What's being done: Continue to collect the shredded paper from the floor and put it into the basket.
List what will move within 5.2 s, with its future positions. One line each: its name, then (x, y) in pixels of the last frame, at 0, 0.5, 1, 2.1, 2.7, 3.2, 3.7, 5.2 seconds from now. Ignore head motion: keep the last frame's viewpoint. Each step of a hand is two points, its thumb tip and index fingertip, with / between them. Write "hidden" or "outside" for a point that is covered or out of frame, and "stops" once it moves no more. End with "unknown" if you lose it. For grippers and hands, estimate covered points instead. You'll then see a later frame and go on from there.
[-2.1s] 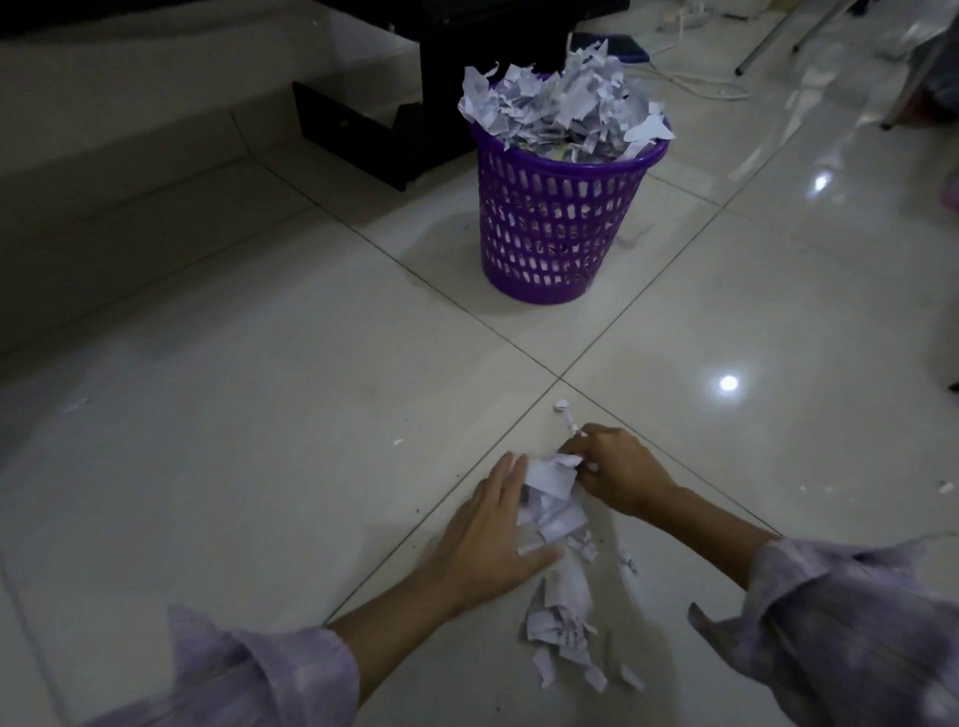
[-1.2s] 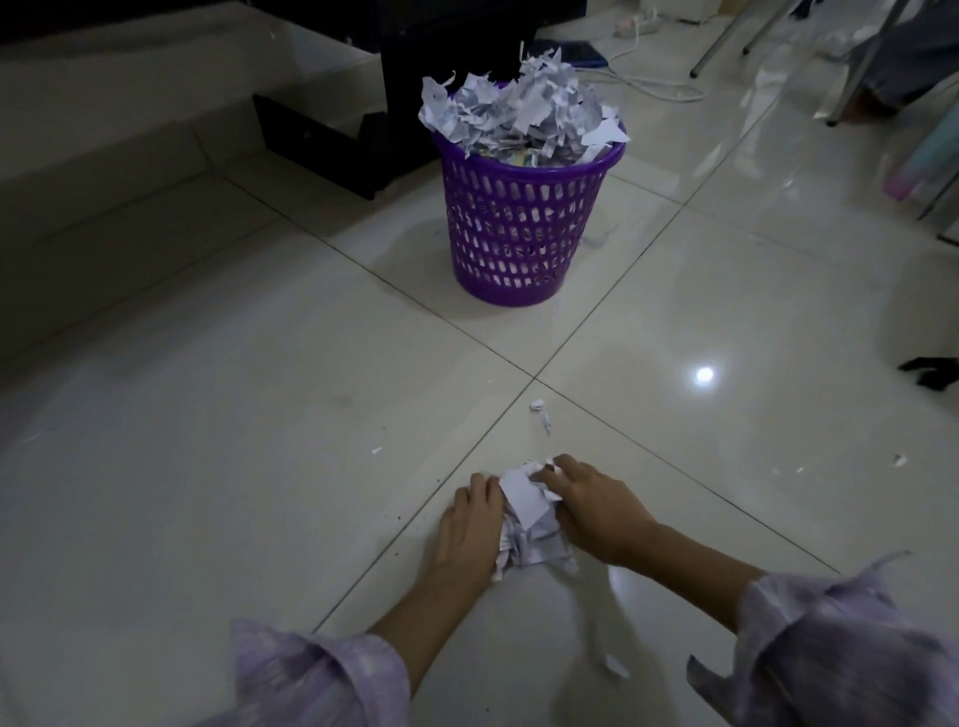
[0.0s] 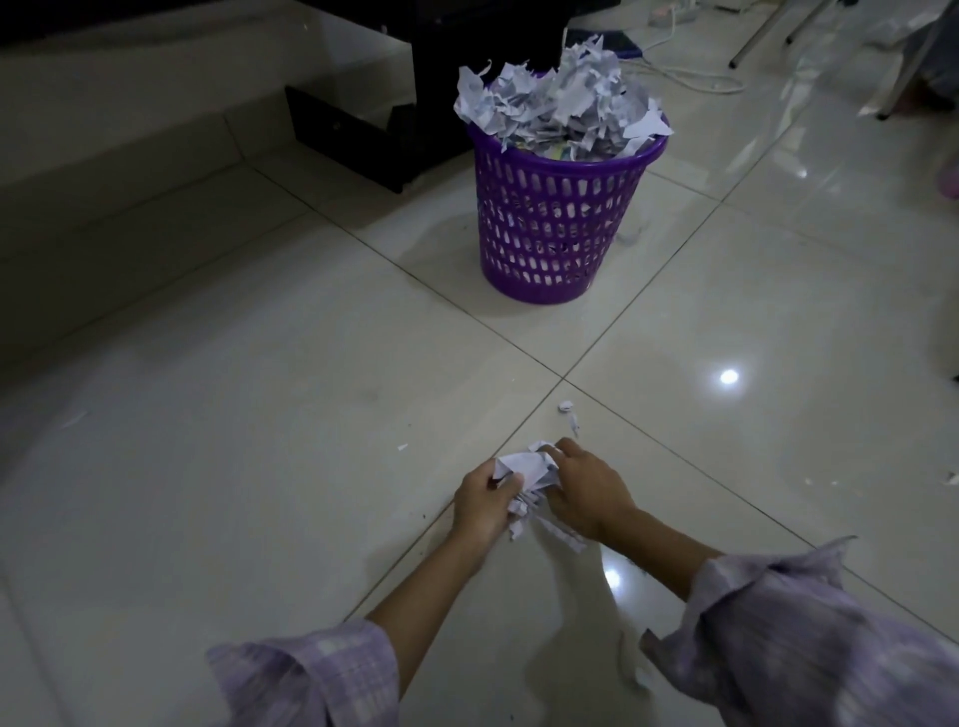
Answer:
large bunch of shredded paper: (527, 480) (526, 477) (535, 450) (586, 375) (631, 65) (566, 96) (563, 137) (577, 87)
left hand: (516, 478)/(519, 473) (524, 465)/(535, 467) (519, 455)/(518, 445) (555, 366)/(566, 362) (521, 119)/(484, 86) (526, 118)/(514, 106) (548, 147)/(544, 151) (555, 86)/(537, 76)
right hand: (541, 486)/(533, 448) (512, 500)/(522, 448) (547, 457)/(547, 459) (570, 379)/(568, 385) (633, 73)/(630, 69) (566, 132)/(558, 104) (569, 162)/(556, 140) (599, 129)/(590, 99)

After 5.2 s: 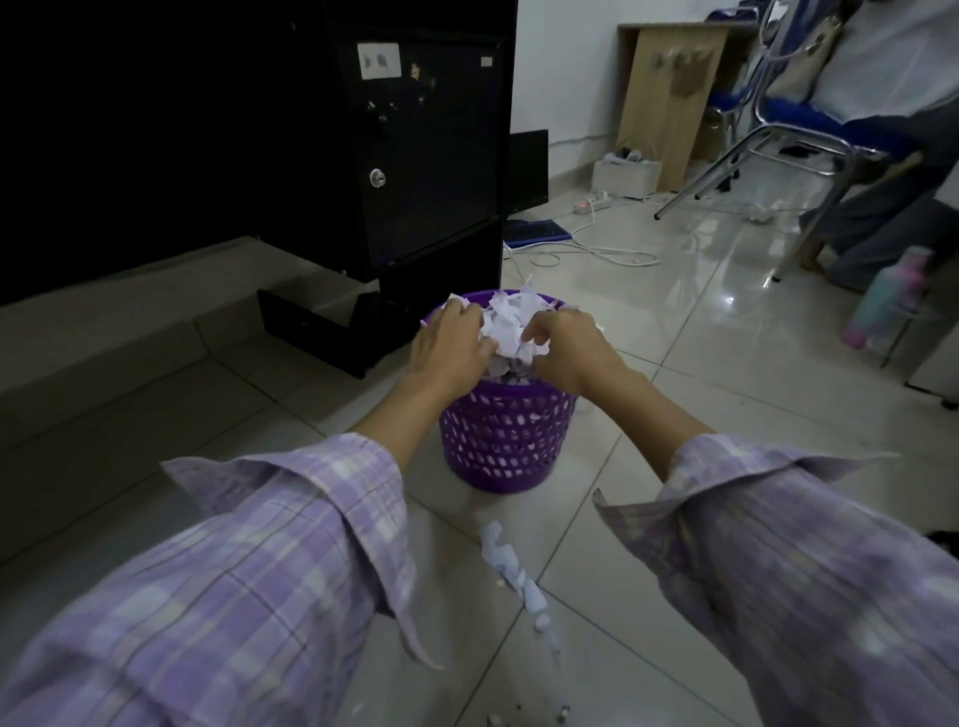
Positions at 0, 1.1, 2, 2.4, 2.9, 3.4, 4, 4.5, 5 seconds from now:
small bunch of paper scraps: (514, 573) (487, 603) outside outside outside outside outside outside outside
left hand: (493, 333)/(476, 322) (462, 640)/(465, 605) outside outside outside outside outside outside outside
right hand: (536, 361)/(526, 335) (518, 631)/(497, 615) outside outside outside outside outside outside outside

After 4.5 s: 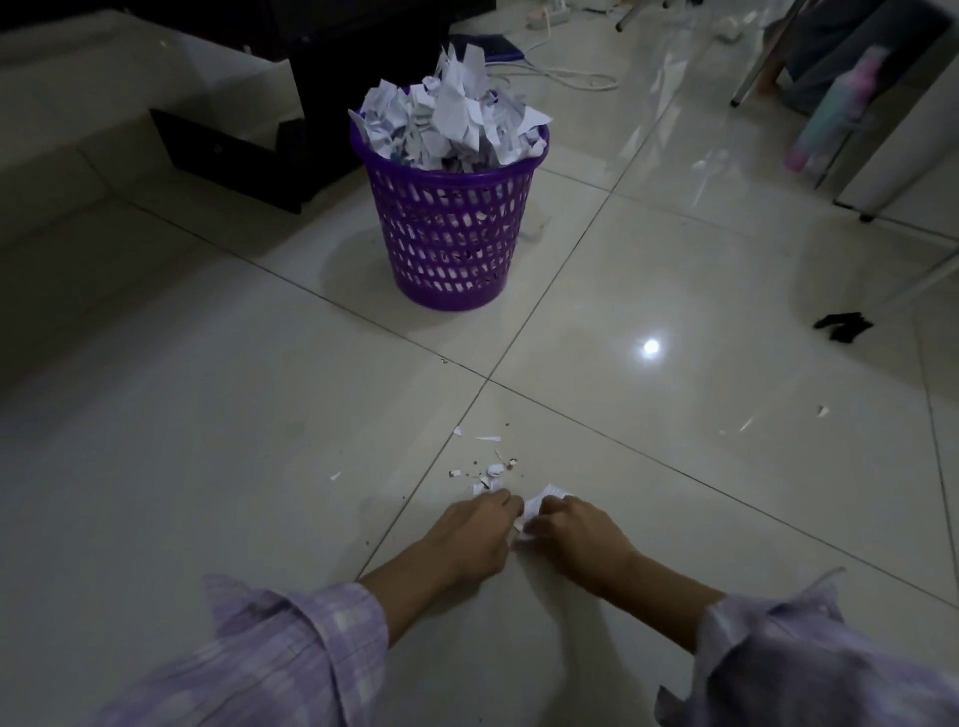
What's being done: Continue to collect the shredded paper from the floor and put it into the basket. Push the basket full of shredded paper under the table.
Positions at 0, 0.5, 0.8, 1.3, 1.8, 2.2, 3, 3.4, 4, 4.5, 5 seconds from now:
small bunch of paper scraps: (539, 510) (574, 507) (570, 517) (511, 433) (473, 487) (486, 473) (500, 360) (503, 99) hidden hidden hidden
left hand: (505, 527)/(517, 508) (498, 505)/(513, 481) (486, 490)/(501, 468) (445, 457)/(455, 432) (456, 512)/(442, 471) (448, 504)/(440, 463) (452, 334)/(454, 313) (424, 148)/(421, 133) (427, 161)/(436, 150) (422, 117)/(427, 105) (376, 92)/(363, 79)
right hand: (532, 539)/(524, 528) (585, 500)/(573, 501) (564, 539)/(558, 529) (514, 432)/(517, 440) (470, 487)/(468, 471) (475, 495)/(466, 487) (488, 366)/(496, 365) (473, 105)/(493, 104) (458, 164)/(473, 164) (462, 143)/(482, 139) (526, 63)/(530, 64)

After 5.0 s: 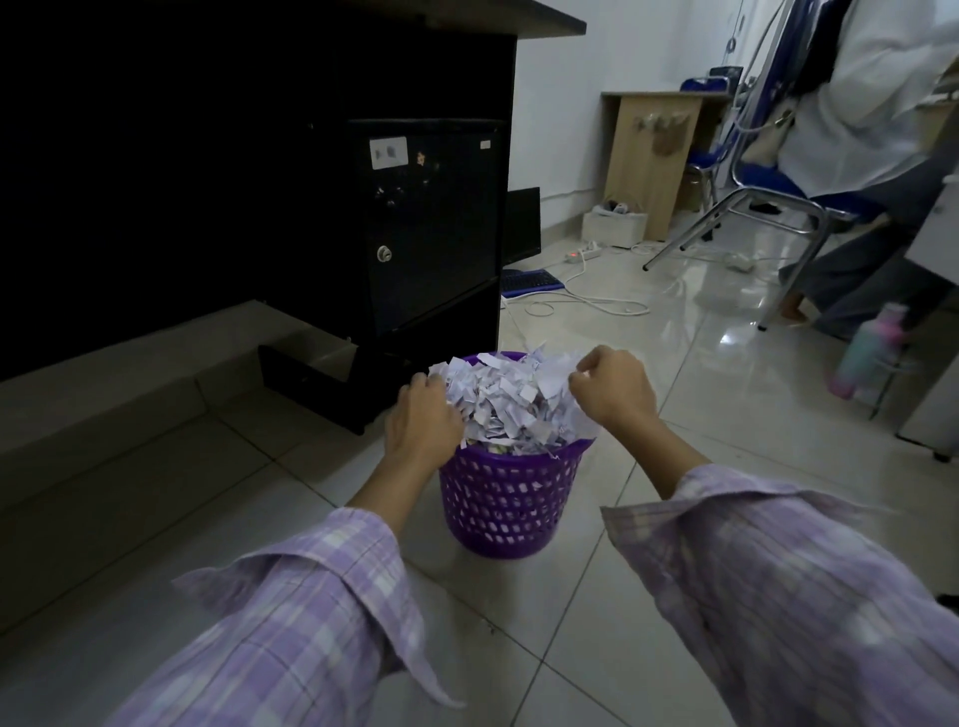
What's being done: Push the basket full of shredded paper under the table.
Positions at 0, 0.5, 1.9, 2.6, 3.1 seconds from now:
purple plastic basket: (509, 475) (508, 474) outside outside outside
left hand: (450, 397)/(440, 381) (436, 408)/(426, 414) outside outside outside
right hand: (581, 373)/(584, 368) (583, 406)/(583, 417) (263, 588)/(246, 583) outside outside

